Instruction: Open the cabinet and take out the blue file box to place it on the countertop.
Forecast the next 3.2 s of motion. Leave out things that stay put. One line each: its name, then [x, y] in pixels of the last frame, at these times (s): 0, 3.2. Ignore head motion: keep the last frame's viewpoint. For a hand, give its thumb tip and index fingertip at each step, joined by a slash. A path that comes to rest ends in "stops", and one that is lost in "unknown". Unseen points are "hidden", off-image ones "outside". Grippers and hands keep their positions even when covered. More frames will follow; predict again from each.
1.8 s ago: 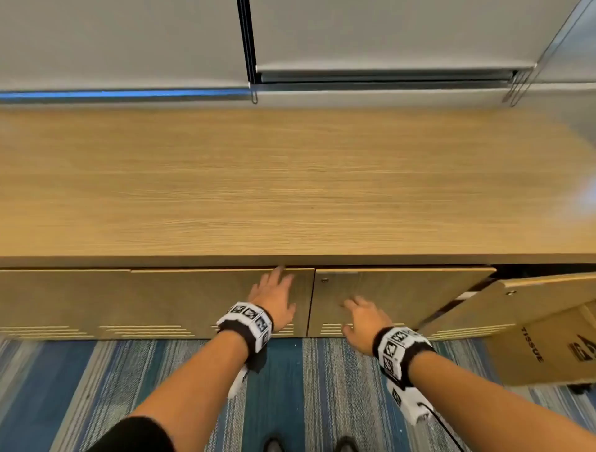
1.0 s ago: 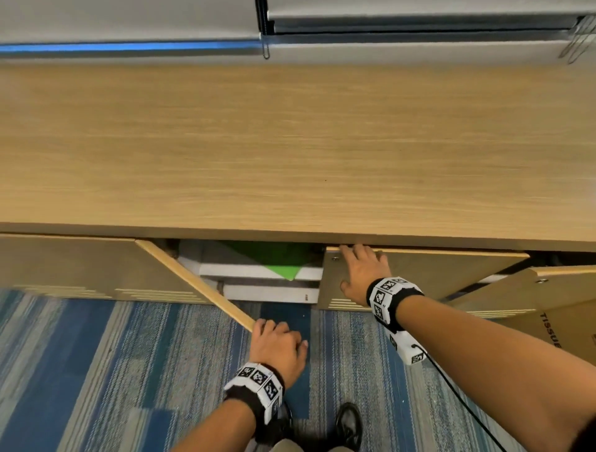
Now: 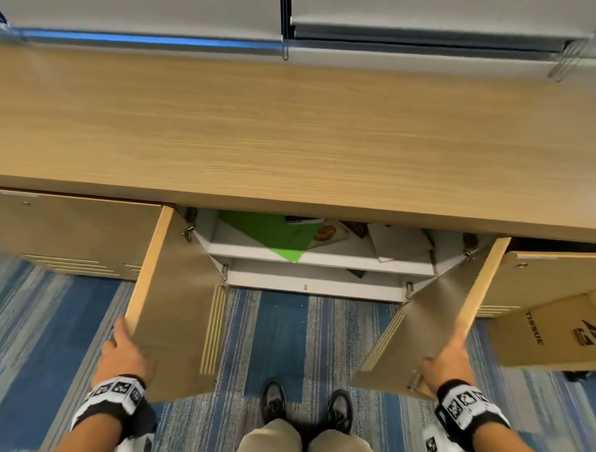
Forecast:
wooden cabinet door: [179, 303] [247, 306]
wooden cabinet door with lock: [436, 326] [383, 330]
blue file box with drawers: [357, 273] [343, 274]
left hand: [147, 360]/[120, 319] [341, 332]/[341, 323]
right hand: [429, 368]/[463, 316] [371, 275]/[374, 267]

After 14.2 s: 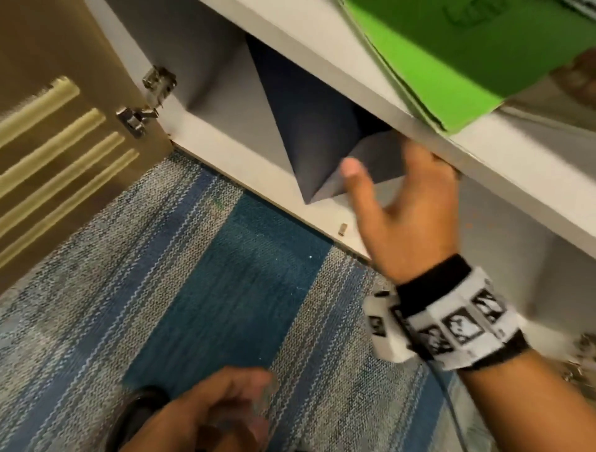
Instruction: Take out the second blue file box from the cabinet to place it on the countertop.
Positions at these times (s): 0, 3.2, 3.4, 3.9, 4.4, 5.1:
plain blue file box: hidden [195, 295] outside hidden hidden hidden

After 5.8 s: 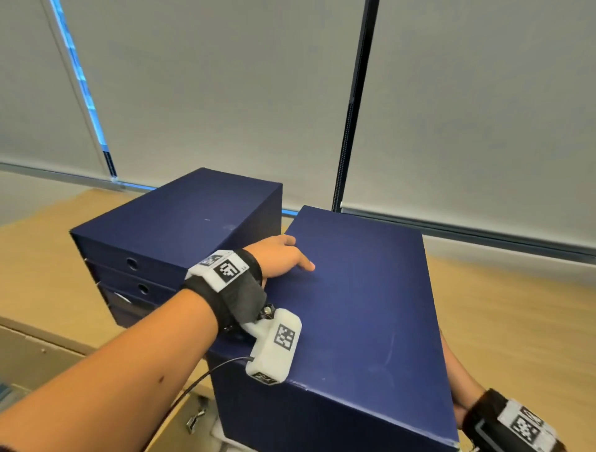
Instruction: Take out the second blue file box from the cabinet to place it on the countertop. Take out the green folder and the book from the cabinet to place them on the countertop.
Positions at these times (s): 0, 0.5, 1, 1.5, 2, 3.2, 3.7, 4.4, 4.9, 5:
blue file box with drawers: [177, 238] [177, 238] [125, 228] [43, 214] outside [76, 313] hidden hidden hidden hidden
plain blue file box: [345, 331] [297, 285] [244, 262] [173, 239] [134, 217] [138, 231] [138, 231] hidden hidden hidden
left hand: [309, 266]/[294, 241] [222, 200]/[223, 183] [159, 226]/[152, 213] [76, 204]/[69, 193] [40, 190]/[29, 185] outside outside outside outside outside
right hand: [415, 308]/[394, 325] [359, 253]/[343, 273] [295, 218]/[274, 235] [214, 193]/[201, 221] [174, 173]/[166, 197] outside outside outside outside outside

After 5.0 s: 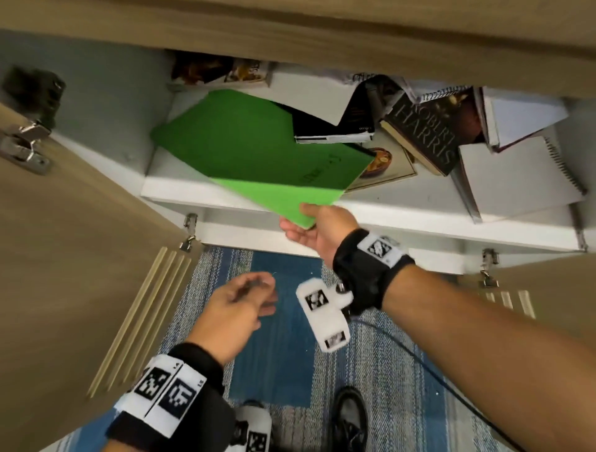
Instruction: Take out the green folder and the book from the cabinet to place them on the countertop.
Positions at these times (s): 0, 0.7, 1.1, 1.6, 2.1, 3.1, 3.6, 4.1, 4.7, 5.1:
green SECURITY folder: [261, 154] [325, 320] [290, 307] [265, 318] [281, 318] [273, 279] [257, 296] outside hidden hidden
thin white book with black spine: [307, 90] [307, 90] [307, 90] [295, 96] [292, 113] [345, 157] [394, 229] hidden hidden hidden
Kitchen Secrets cookbook: [220, 72] [220, 72] [220, 72] [220, 72] [214, 88] [185, 152] [155, 126] stops
left hand: [272, 277]/[279, 275] [238, 270]/[190, 210] [228, 294]/[236, 283] [196, 319]/[194, 313] [203, 318]/[203, 306] [202, 292]/[188, 258] [210, 318]/[196, 269] outside unknown
right hand: [301, 209]/[296, 207] [410, 299]/[397, 302] [350, 186]/[346, 190] [329, 101]/[332, 123] [298, 141]/[297, 155] [390, 213]/[384, 208] [403, 281]/[403, 252] unknown

